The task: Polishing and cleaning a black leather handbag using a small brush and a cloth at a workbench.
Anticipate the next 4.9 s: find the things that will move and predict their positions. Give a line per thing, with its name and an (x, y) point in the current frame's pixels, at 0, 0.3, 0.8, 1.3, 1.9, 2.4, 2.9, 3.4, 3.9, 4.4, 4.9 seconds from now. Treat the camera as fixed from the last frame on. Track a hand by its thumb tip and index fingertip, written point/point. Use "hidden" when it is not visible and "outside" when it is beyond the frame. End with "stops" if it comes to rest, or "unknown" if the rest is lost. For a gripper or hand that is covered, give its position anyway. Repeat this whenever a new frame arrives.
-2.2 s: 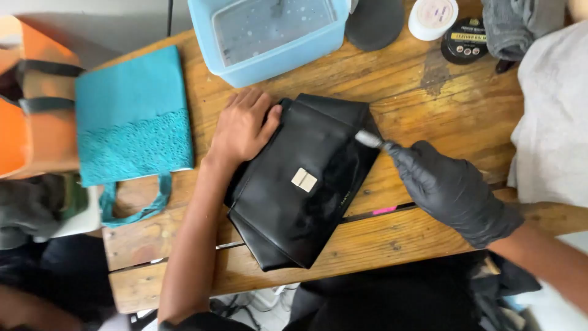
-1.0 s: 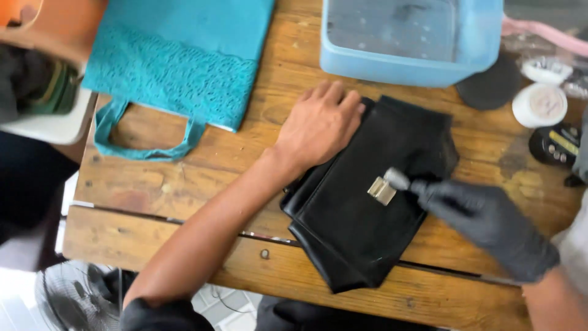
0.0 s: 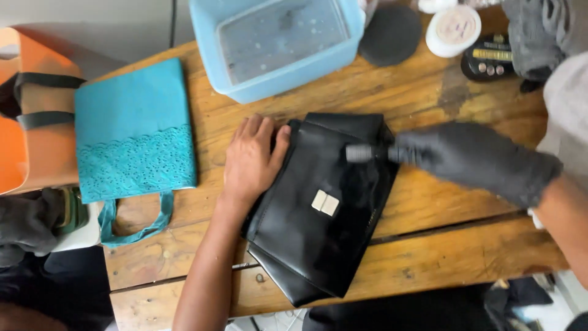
toothbrush: (382, 153) (379, 140) (379, 142) (371, 159) (374, 166) (375, 165) (368, 185) (379, 175) (398, 126) (279, 23) (288, 17)
right hand: (403, 162)/(391, 151) (406, 152)/(398, 144) (398, 153)/(399, 154) (390, 166)/(389, 164) (398, 178)/(382, 165) (392, 174)/(390, 170) (392, 195)/(388, 196) (401, 184)/(375, 177) (418, 143)/(411, 127) (281, 23)/(278, 16) (292, 19)/(296, 15)

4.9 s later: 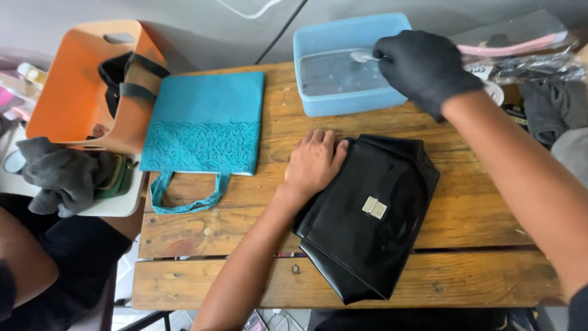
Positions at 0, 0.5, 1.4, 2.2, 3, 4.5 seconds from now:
toothbrush: (375, 58) (375, 176) (373, 185) (396, 189) (411, 175) (368, 181)
left hand: (346, 143)/(334, 144) (336, 144)/(330, 152) (331, 138)/(326, 151) (335, 140)/(325, 153) (338, 140)/(330, 154) (334, 148)/(327, 153)
right hand: (381, 59)/(379, 59) (385, 187)/(372, 178) (383, 193)/(346, 181) (412, 197)/(390, 189) (430, 176)/(422, 179) (401, 204)/(369, 176)

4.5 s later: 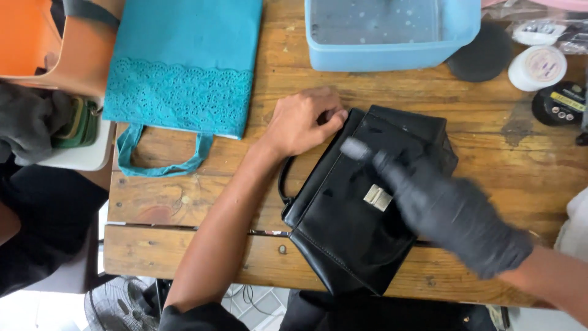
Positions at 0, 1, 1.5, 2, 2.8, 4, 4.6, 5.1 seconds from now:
black leather handbag: (368, 198) (373, 181) (383, 166) stops
toothbrush: (377, 160) (378, 162) (360, 222) (382, 169) (390, 177) (410, 176) (419, 173) (399, 202)
left hand: (341, 114)/(331, 119) (327, 106)/(320, 112) (329, 99)/(321, 106) stops
right hand: (410, 191)/(379, 155) (407, 189)/(380, 158) (390, 232)/(366, 217) (416, 191)/(393, 175) (425, 176)/(396, 169) (442, 181)/(442, 187) (454, 179)/(450, 186) (425, 204)/(435, 216)

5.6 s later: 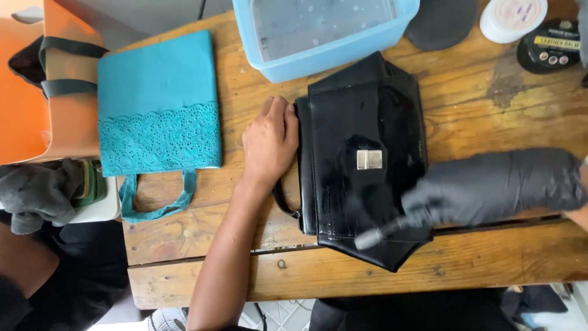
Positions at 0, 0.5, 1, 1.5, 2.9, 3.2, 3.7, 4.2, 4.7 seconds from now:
black leather handbag: (363, 161) (363, 161) (364, 161) (367, 160) (369, 170) (368, 168) (363, 173) (367, 169) (375, 169)
toothbrush: (391, 228) (410, 216) (408, 176) (404, 170) (395, 65) outside outside (452, 92) (451, 78)
left hand: (290, 108)/(286, 118) (289, 109)/(286, 117) (290, 109)/(287, 119) (290, 108)/(288, 120) (291, 105)/(287, 115) (291, 107)/(287, 112) (294, 104)/(287, 115) (291, 102)/(287, 119) (296, 106)/(295, 109)
right hand: (407, 228)/(432, 228) (432, 210)/(454, 221) (445, 168)/(439, 183) (432, 164)/(447, 182) (431, 76)/(439, 73) outside (413, 20)/outside (483, 96)/(462, 109) (476, 86)/(462, 84)

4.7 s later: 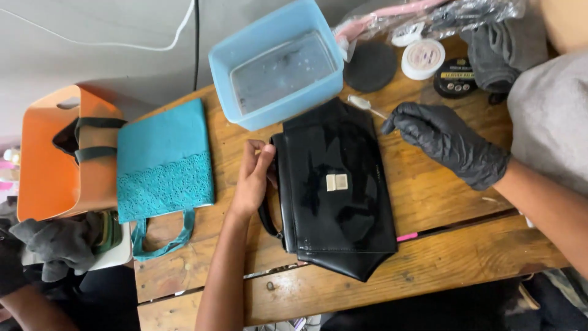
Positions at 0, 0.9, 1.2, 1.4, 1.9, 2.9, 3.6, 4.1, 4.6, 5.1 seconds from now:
black leather handbag: (333, 190) (401, 206) (402, 218) (397, 218) (389, 212) (383, 212) stops
toothbrush: (377, 112) (399, 108) (371, 175) (378, 184) (357, 185) (355, 215) (350, 178) (337, 184) (338, 189) (340, 210)
left hand: (266, 148)/(267, 150) (346, 241)/(347, 228) (292, 183)/(309, 196) (321, 178)/(321, 178) (315, 195)/(322, 182) (307, 198)/(322, 181) (308, 198)/(322, 180) (288, 148)/(330, 174) (278, 140)/(328, 172) (273, 139)/(332, 168)
right hand: (395, 116)/(386, 115) (422, 119)/(402, 110) (401, 168)/(374, 160) (405, 177)/(386, 172) (386, 184)/(360, 173) (375, 213)/(356, 214) (373, 186)/(359, 170) (359, 189)/(344, 177) (363, 193)/(342, 178) (362, 211)/(343, 203)

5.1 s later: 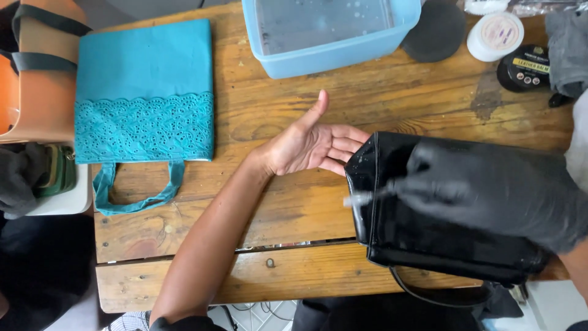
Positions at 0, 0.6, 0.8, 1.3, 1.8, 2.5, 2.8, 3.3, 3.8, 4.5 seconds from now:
toothbrush: (382, 193) (386, 215) (387, 235) (390, 215) (392, 163) (405, 156) (399, 170) (400, 173) (410, 153) (390, 206)
right hand: (410, 199)/(388, 186) (420, 225)/(402, 209) (411, 241)/(391, 226) (413, 220)/(407, 216) (416, 178)/(409, 163) (433, 170)/(425, 162) (429, 185)/(421, 165) (430, 180)/(417, 173) (436, 161)/(430, 160) (420, 210)/(410, 202)

